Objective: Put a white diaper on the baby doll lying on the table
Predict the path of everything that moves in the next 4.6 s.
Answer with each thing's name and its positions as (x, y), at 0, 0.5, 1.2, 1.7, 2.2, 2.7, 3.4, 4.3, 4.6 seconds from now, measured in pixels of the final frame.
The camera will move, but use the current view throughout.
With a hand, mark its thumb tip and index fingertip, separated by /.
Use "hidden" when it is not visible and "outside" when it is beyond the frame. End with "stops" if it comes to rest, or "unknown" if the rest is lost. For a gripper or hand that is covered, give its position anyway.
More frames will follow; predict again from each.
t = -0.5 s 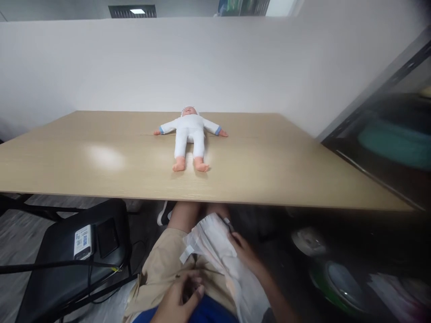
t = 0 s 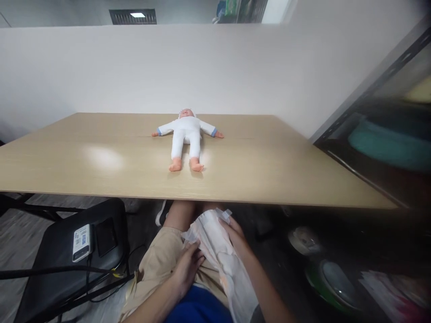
baby doll in white onesie: (187, 133) (187, 133) (187, 133) (187, 133) (187, 133) (188, 133) (185, 124) stops
white diaper: (224, 258) (194, 227) (190, 202) (186, 198) (186, 198) (188, 198) (184, 184) (178, 166) (179, 161)
left hand: (201, 241)/(197, 244) (160, 203)/(153, 207) (163, 168)/(160, 174) (149, 163)/(148, 162) (178, 161)/(198, 160) (187, 165)/(198, 165) (198, 135)/(202, 129) unknown
right hand: (219, 218)/(216, 214) (230, 191)/(236, 199) (210, 166)/(216, 156) (178, 193)/(174, 176) (177, 192)/(173, 177) (176, 195)/(174, 177) (172, 182)/(176, 167) (171, 162)/(174, 151) (170, 156)/(175, 146)

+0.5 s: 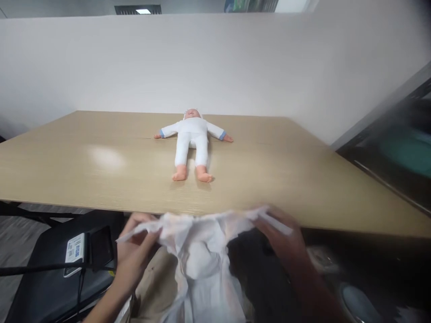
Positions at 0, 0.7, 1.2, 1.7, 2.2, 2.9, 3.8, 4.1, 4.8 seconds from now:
baby doll in white onesie: (193, 135) (193, 135) (193, 135) (193, 135) (193, 136) (191, 126) stops
white diaper: (204, 269) (196, 224) (192, 219) (193, 219) (195, 219) (190, 201) (183, 177) (183, 170) (185, 160)
left hand: (161, 226)/(153, 228) (165, 178)/(162, 184) (149, 172)/(148, 169) (182, 169)/(206, 169) (192, 173)/(204, 174) (207, 141)/(211, 134) unknown
right hand: (248, 214)/(253, 223) (221, 179)/(229, 167) (181, 208)/(178, 188) (181, 207)/(177, 189) (180, 211)/(177, 189) (175, 194)/(180, 176) (174, 169)/(178, 156) (173, 162)/(178, 150) (175, 151)/(181, 143)

